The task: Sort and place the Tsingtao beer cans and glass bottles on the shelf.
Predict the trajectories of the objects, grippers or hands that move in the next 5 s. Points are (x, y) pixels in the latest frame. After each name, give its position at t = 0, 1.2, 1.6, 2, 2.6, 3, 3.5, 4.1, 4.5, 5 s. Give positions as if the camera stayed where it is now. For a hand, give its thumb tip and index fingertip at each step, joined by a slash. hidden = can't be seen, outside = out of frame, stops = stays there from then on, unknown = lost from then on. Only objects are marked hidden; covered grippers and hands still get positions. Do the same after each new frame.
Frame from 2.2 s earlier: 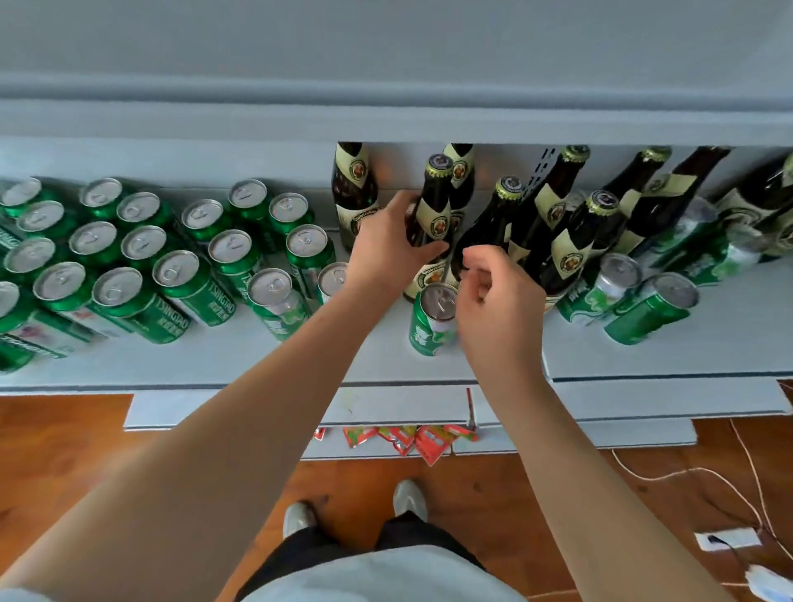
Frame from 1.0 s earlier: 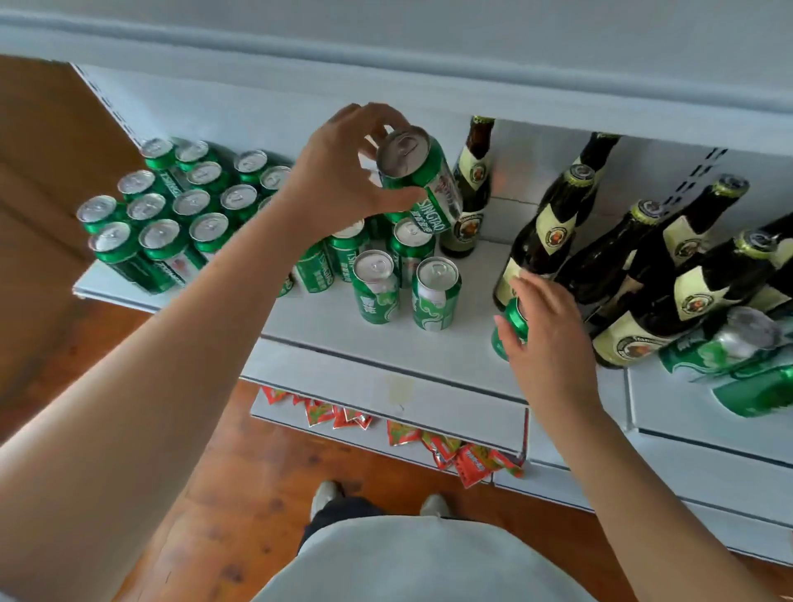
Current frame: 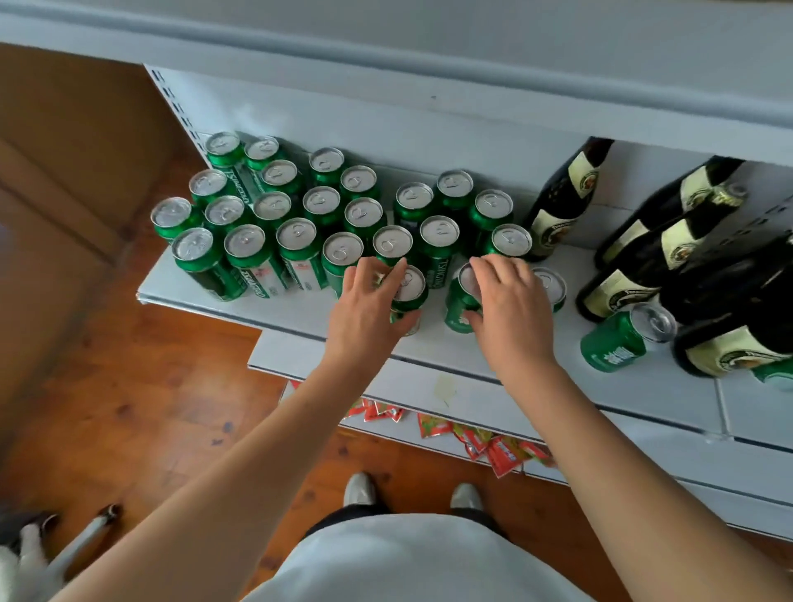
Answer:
green Sprite can: (626, 336) (627, 336) (641, 349) outside outside outside stops
green Sprite can: (466, 298) hidden (533, 344) (688, 423) outside outside outside outside outside outside
green Sprite can: (548, 292) (567, 302) (567, 298) (757, 397) outside outside outside outside stops
left hand: (416, 314)/(399, 263) (594, 313)/(537, 277) (592, 310)/(549, 266) (772, 423)/(728, 359) outside outside outside outside outside outside
right hand: (470, 316)/(476, 266) (607, 345)/(666, 313) (625, 352)/(678, 325) outside outside outside outside outside outside outside

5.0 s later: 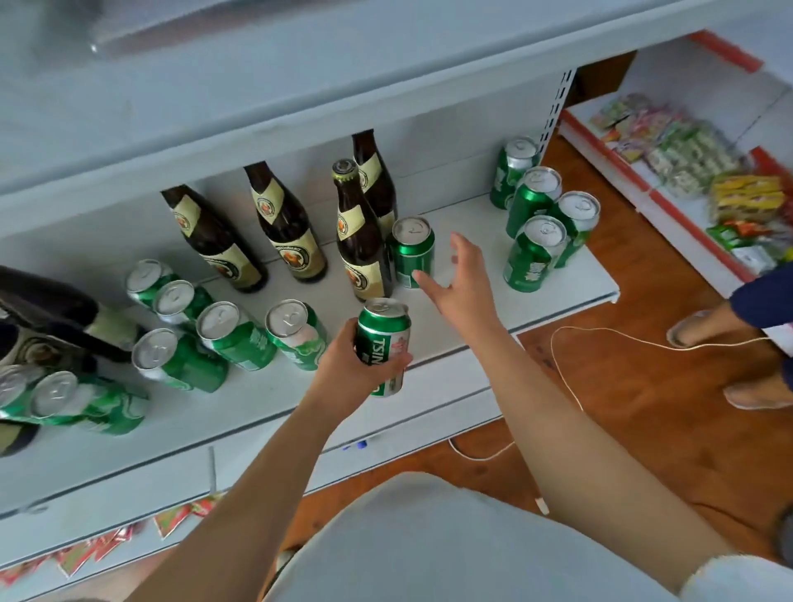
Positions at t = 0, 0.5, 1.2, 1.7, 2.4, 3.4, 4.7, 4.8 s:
green Tsingtao can: (383, 346) (352, 373) outside outside outside outside stops
green Tsingtao can: (413, 252) (434, 297) outside outside outside stops
left hand: (410, 356)/(382, 327) (376, 381)/(358, 344) outside outside outside outside outside outside
right hand: (413, 272)/(446, 240) (436, 288)/(435, 274) outside outside outside outside outside outside

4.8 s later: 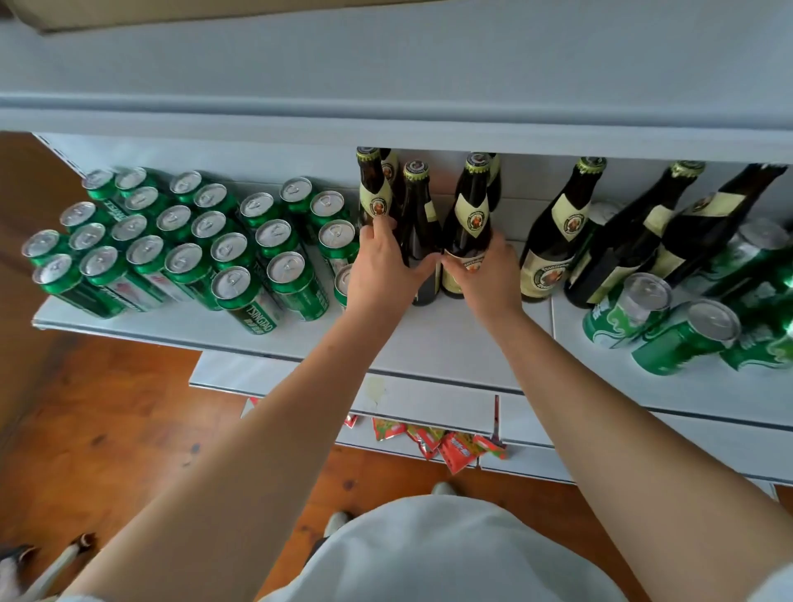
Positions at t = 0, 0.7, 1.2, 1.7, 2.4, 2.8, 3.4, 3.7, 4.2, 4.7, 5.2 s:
brown beer bottle: (468, 225) (474, 212) (476, 199) (476, 199) (476, 199) (476, 199) hidden hidden hidden hidden hidden
brown beer bottle: (556, 231) (556, 231) (562, 234) (494, 261) (476, 257) (475, 256) (468, 261) stops
brown beer bottle: (629, 237) (629, 237) (629, 236) (537, 208) (546, 202) (546, 202) hidden hidden hidden hidden hidden
brown beer bottle: (704, 227) (704, 227) (704, 227) (704, 227) (678, 229) (542, 231) stops
left hand: (435, 254)/(393, 225) (477, 262)/(464, 245) (588, 212)/(559, 203) (514, 240)/(484, 235) (497, 293)/(451, 289) (486, 294)/(449, 282) (604, 321)/(603, 304) outside outside outside outside
right hand: (439, 254)/(478, 232) (597, 248)/(628, 232) (629, 194)/(649, 198) (522, 165)/(540, 155) (692, 186)/(703, 193) (538, 190)/(549, 196) (700, 231)/(750, 218) outside outside outside outside

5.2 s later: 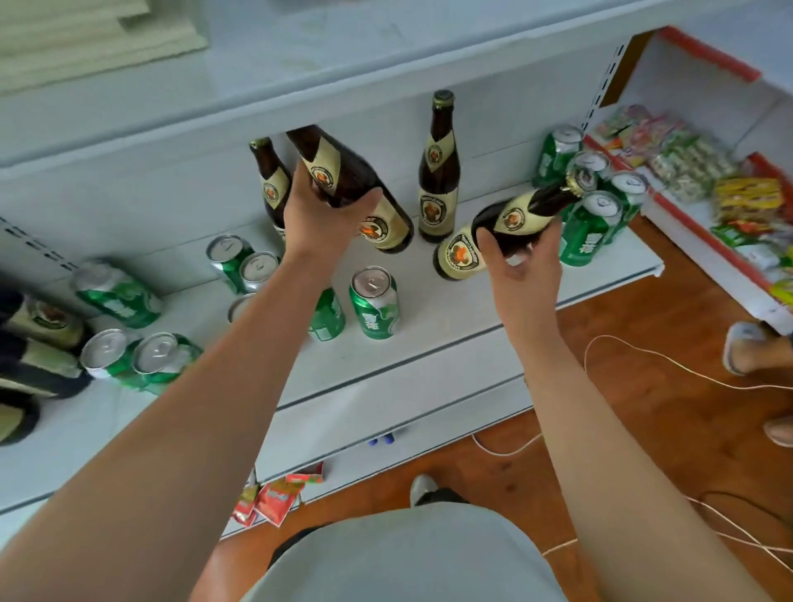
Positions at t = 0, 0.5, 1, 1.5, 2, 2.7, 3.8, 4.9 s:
brown beer bottle: (352, 189) (196, 235) outside outside outside stops
brown beer bottle: (508, 228) (435, 269) outside outside outside outside stops
brown beer bottle: (437, 168) (437, 168) (437, 168) (437, 168) (437, 168) (437, 168) (497, 179) outside
left hand: (382, 192)/(341, 172) (213, 239)/(170, 217) outside outside outside (32, 398)/outside (461, 231)/(421, 181) outside
right hand: (481, 234)/(525, 205) (380, 284)/(468, 232) outside outside outside (8, 284)/(105, 239) (516, 135)/(511, 148) outside

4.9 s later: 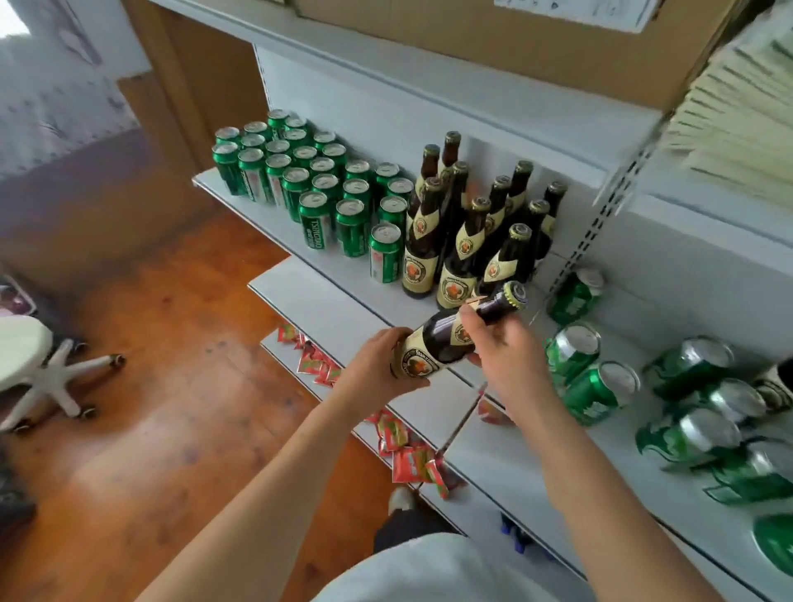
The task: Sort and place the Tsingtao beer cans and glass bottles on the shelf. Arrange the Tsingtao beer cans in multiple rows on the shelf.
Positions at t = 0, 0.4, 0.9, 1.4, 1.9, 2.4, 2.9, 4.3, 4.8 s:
brown beer bottle: (423, 238) (423, 238) (423, 238) (437, 215) (446, 194) (446, 194) hidden hidden hidden
brown beer bottle: (455, 331) (436, 267) (441, 274) (438, 269) (415, 250) (413, 227) hidden hidden (419, 227)
brown beer bottle: outside outside outside outside outside outside outside outside (541, 319)
left hand: (428, 383)/(416, 336) (434, 321)/(423, 287) (418, 318)/(411, 286) (435, 257)/(438, 258) (388, 268)/(403, 264) (371, 274)/(365, 263) (662, 443)/(674, 423) outside (493, 361)/(475, 308)
right hand: (460, 308)/(463, 321) (424, 252)/(437, 258) (424, 245)/(452, 263) (421, 271)/(464, 253) (400, 252)/(437, 234) (401, 236)/(442, 228) (770, 389)/outside outside (569, 289)/(561, 318)

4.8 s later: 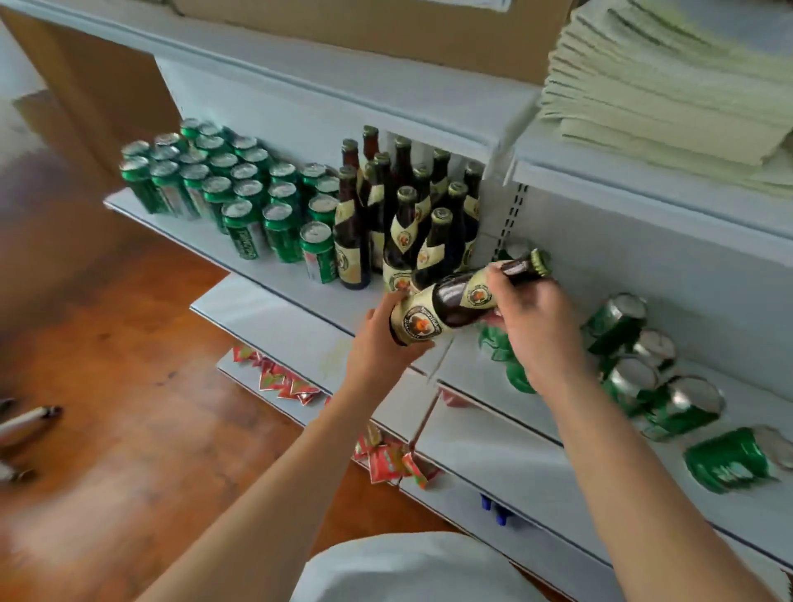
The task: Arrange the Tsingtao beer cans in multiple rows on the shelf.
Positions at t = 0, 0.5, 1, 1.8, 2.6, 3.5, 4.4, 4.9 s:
green Sprite can: (737, 459) (737, 459) (737, 459) (737, 459) (737, 459) (737, 459) (731, 399) (730, 396)
green Sprite can: (610, 381) (610, 381) (610, 381) (610, 381) hidden (645, 352) (671, 340) (671, 340)
green Sprite can: (679, 408) (679, 408) (679, 408) (679, 408) (679, 408) (679, 408) (664, 395) (648, 390)
green Sprite can: (504, 325) (504, 325) (504, 325) (508, 327) (525, 297) (521, 300) (521, 300) hidden
green Sprite can: (538, 354) (538, 354) (538, 354) (538, 354) (538, 354) (570, 359) (598, 361) (598, 361)
green Sprite can: (613, 324) (613, 324) (613, 324) (613, 324) (558, 301) (569, 299) (569, 299) hidden
brown beer bottle: (465, 298) (354, 260) (352, 248) (355, 245) (355, 245) (355, 245) hidden hidden
left hand: (433, 345)/(410, 297) (366, 311)/(352, 296) (359, 307)/(341, 281) (505, 345)/(534, 297) (534, 308)/(525, 286) (584, 375)/(550, 337) (687, 416)/(688, 352) outside
right hand: (483, 265)/(483, 294) (337, 233)/(357, 242) (347, 237)/(363, 226) (592, 388)/(631, 348) (567, 311)/(565, 268) (635, 343)/(666, 336) (719, 405)/(752, 376) outside

